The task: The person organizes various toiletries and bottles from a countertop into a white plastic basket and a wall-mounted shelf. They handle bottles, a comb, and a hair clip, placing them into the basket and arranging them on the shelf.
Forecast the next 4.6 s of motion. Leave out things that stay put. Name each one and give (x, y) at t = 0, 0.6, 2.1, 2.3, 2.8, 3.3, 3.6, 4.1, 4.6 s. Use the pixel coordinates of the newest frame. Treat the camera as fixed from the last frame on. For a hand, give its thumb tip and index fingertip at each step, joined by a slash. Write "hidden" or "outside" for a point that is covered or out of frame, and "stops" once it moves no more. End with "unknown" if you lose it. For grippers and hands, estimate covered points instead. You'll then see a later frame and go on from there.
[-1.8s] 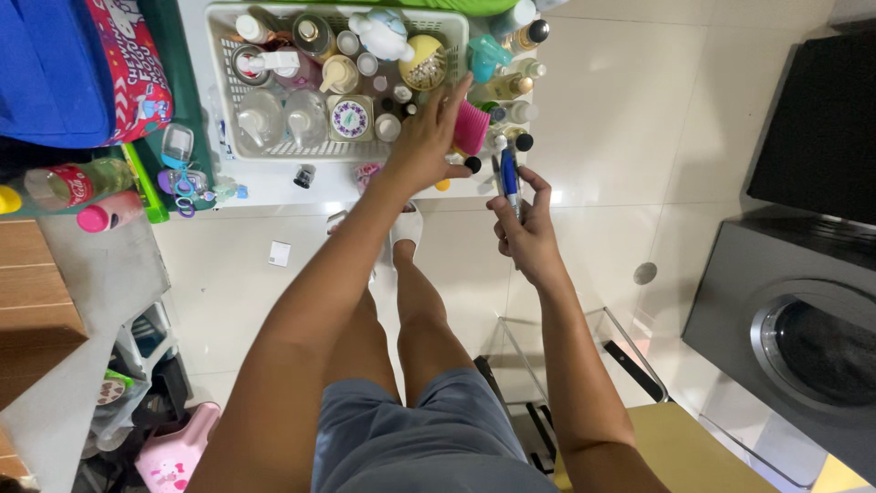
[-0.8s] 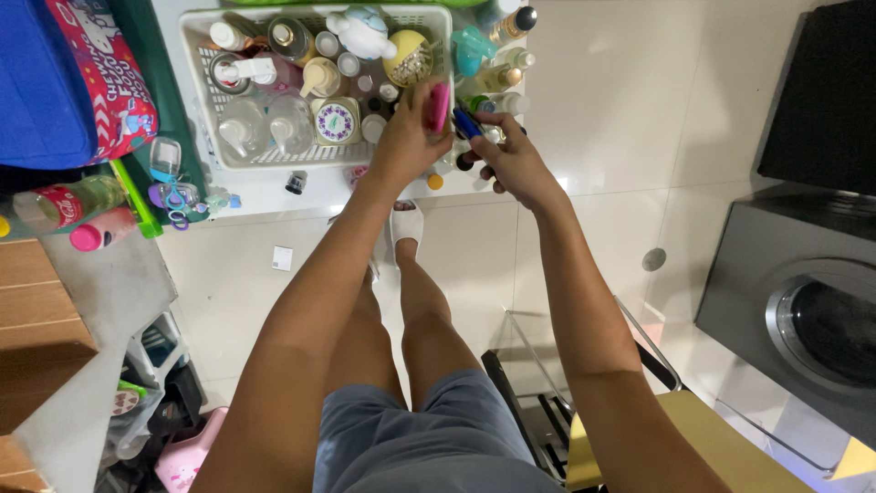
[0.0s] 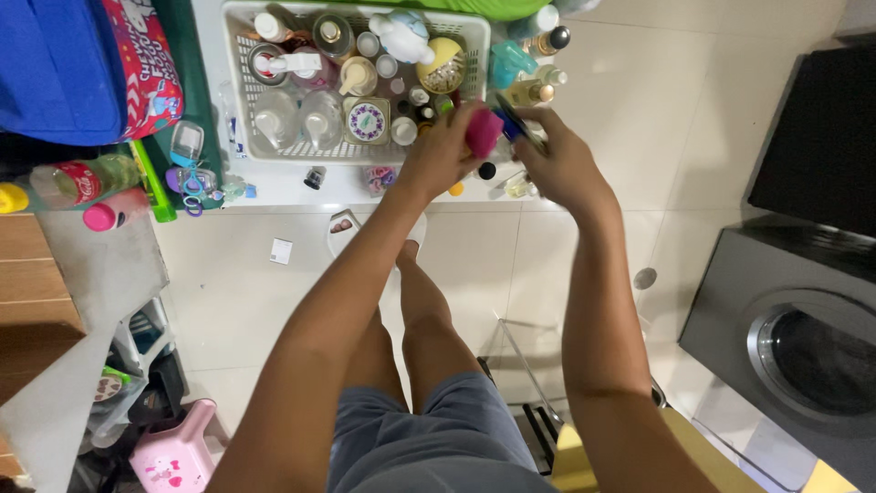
pink wide-tooth comb: (482, 131) (481, 105) (492, 48) (485, 46) stops
bunch of blue and black pens: (512, 125) (493, 173) (469, 140) (472, 157) (480, 146) (474, 146) (468, 153) stops
left hand: (482, 158)/(478, 105) (482, 132)/(480, 82) (485, 93)/(477, 22) (456, 102)/(466, 74) (469, 141)/(475, 128) (462, 147)/(473, 134) (449, 161)/(455, 132) (222, 227)/(209, 222) (206, 199)/(205, 205)
right hand: (518, 143)/(518, 113) (507, 189)/(504, 168) (468, 139)/(470, 123) (471, 158)/(482, 125) (482, 158)/(486, 140) (463, 155)/(472, 146) (457, 161)/(461, 148) (344, 221)/(333, 200) (176, 172)/(158, 142)

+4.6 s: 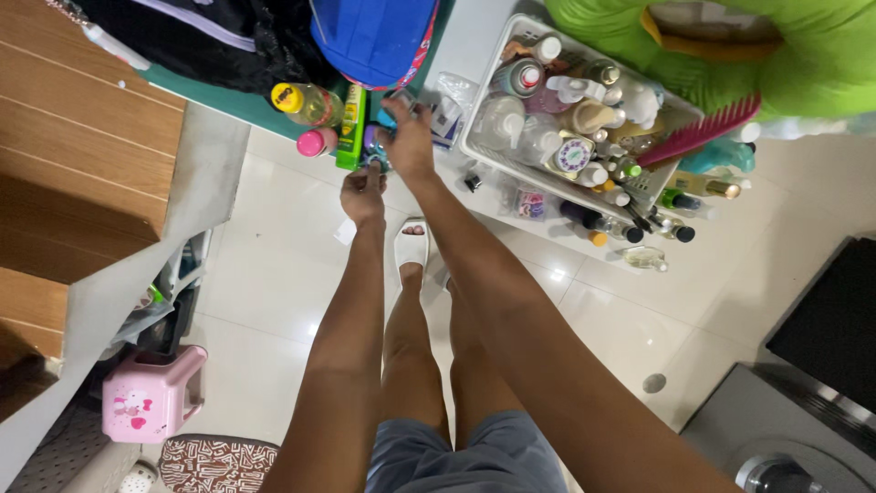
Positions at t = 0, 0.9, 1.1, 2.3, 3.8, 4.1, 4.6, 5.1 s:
white plastic toiletry basket: (578, 126) (578, 126) (578, 126) (578, 126) (575, 123) (567, 120) (562, 123) (552, 125)
purple beaded keychain: (375, 151) (457, 171) (504, 190) (549, 187) (544, 153) stops
small clear and blue case: (397, 110) (540, 211) (550, 211) (604, 208) (574, 133) stops
left hand: (375, 163)/(366, 167) (463, 169)/(470, 169) (534, 188)/(534, 163) (643, 214)/(639, 201) (569, 174)/(573, 159) (499, 168)/(472, 152) (506, 162)/(506, 161) (499, 172)/(498, 168)
right hand: (379, 131)/(386, 100) (548, 242)/(582, 198) (574, 246)/(616, 203) (671, 243)/(671, 225) (682, 194)/(684, 178) (673, 183)/(671, 171) (662, 189)/(669, 174) (671, 194)/(684, 176)

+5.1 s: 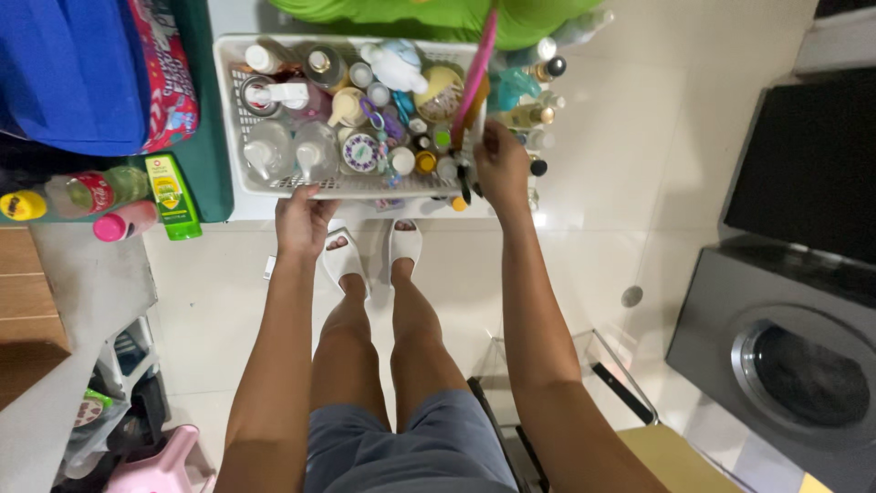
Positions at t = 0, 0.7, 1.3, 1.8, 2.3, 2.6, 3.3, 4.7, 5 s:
white plastic toiletry basket: (353, 118) (344, 156) (333, 291) (98, 393) outside outside hidden hidden hidden
left hand: (311, 186)/(313, 181) (268, 275)/(280, 267) (208, 491)/(231, 455) outside outside outside unknown
right hand: (480, 145)/(485, 123) (540, 214)/(542, 151) (547, 284)/(489, 264) (419, 339)/(365, 340) (177, 451)/(157, 377) outside unknown

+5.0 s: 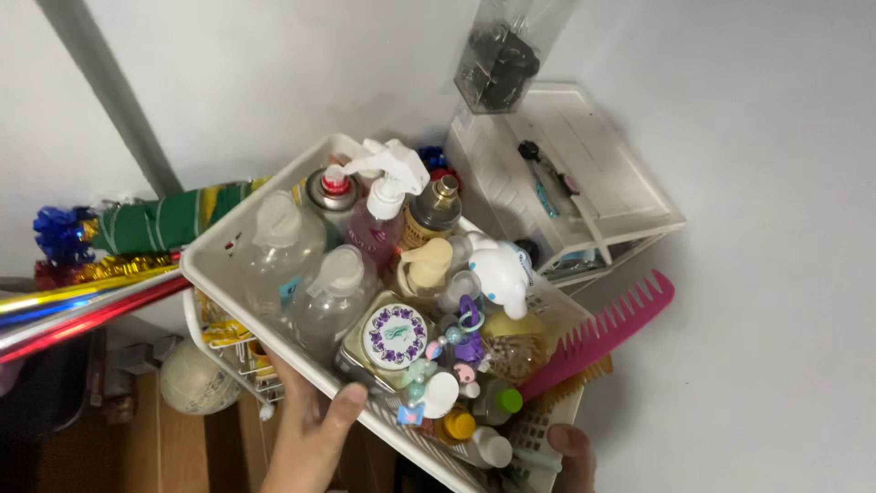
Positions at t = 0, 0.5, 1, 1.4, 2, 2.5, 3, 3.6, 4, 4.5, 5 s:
white plastic toiletry basket: (394, 312) (514, 270) (681, 181) (642, 133) (609, 130) (610, 128) (611, 120) (620, 108) (608, 103) (606, 103) (599, 115)
left hand: (364, 393)/(275, 322) (484, 252)/(383, 162) (666, 129)/(615, 63) (624, 80)/(592, 55) (603, 86)/(569, 57) (610, 136)/(590, 90) (672, 202)/(641, 125) (696, 174)/(652, 98) (652, 187)/(627, 109) (652, 188)/(639, 117) (506, 61)/outside
right hand: (567, 422)/(534, 393) (700, 440)/(644, 382) (828, 295)/(774, 252) (759, 172)/(726, 152) (713, 168)/(696, 160) (620, 200)/(717, 173) (622, 213)/(715, 165) (630, 184)/(711, 142) (617, 184)/(698, 136) (612, 190)/(708, 144) (600, 184)/(677, 157)

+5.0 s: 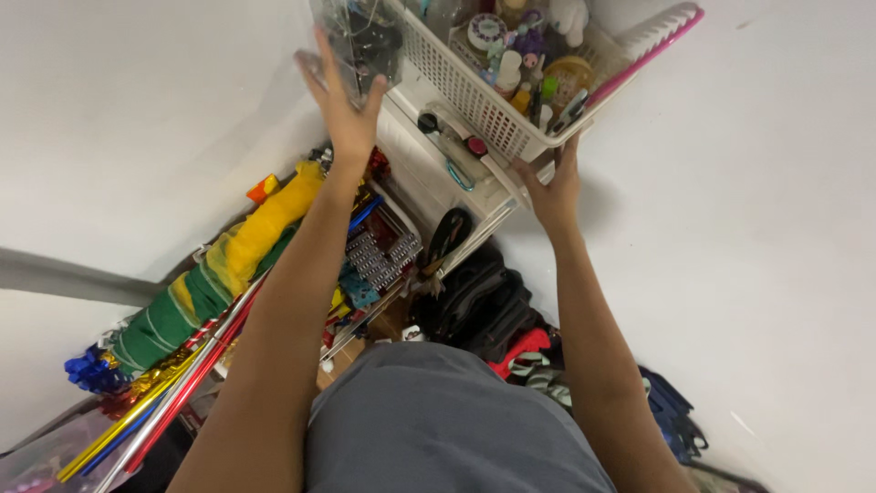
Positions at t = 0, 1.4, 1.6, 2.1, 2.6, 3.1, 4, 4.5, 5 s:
white plastic toiletry basket: (504, 52) (514, 107) stops
pink watch with white strap: (475, 145) (521, 190) (563, 249) (548, 237) (515, 199) (512, 206) hidden hidden hidden
teal carabiner: (458, 175) (458, 175) (458, 175) (458, 175) (458, 175) (458, 175) (458, 175) (458, 172) (434, 163)
tall clear plastic box: (361, 44) (372, 74) stops
left hand: (382, 76)/(319, 32) (458, 167)/(454, 156) (476, 198)/(477, 187) (524, 278)/(529, 239) (513, 251)/(510, 221) (509, 240)/(494, 225) (512, 274)/(505, 246) (465, 194)/(465, 166) (439, 170)/(436, 160)
right hand: (516, 163)/(577, 117) (507, 206)/(528, 171) (552, 249)/(570, 226) (550, 239)/(553, 225) (523, 197)/(523, 182) (518, 200)/(528, 189) (508, 213)/(525, 188) (527, 196)/(534, 184) (467, 164)/(464, 137)

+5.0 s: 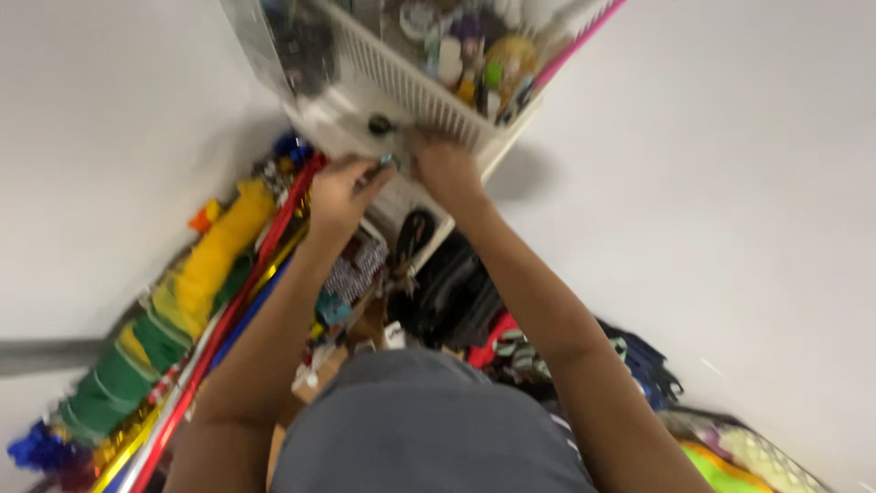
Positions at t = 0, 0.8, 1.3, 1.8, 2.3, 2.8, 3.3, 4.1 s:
teal carabiner: (382, 164) (384, 144) outside outside outside outside outside hidden
ID badge holder with black reel: (404, 141) (426, 169) hidden outside outside hidden hidden hidden
tall clear plastic box: (290, 44) (290, 44) (290, 44) (290, 44) (290, 44) (290, 44) outside (295, 11)
left hand: (388, 173)/(383, 163) (361, 162)/(363, 137) outside outside unknown
right hand: (417, 160)/(409, 132) (417, 205)/(409, 137) unknown

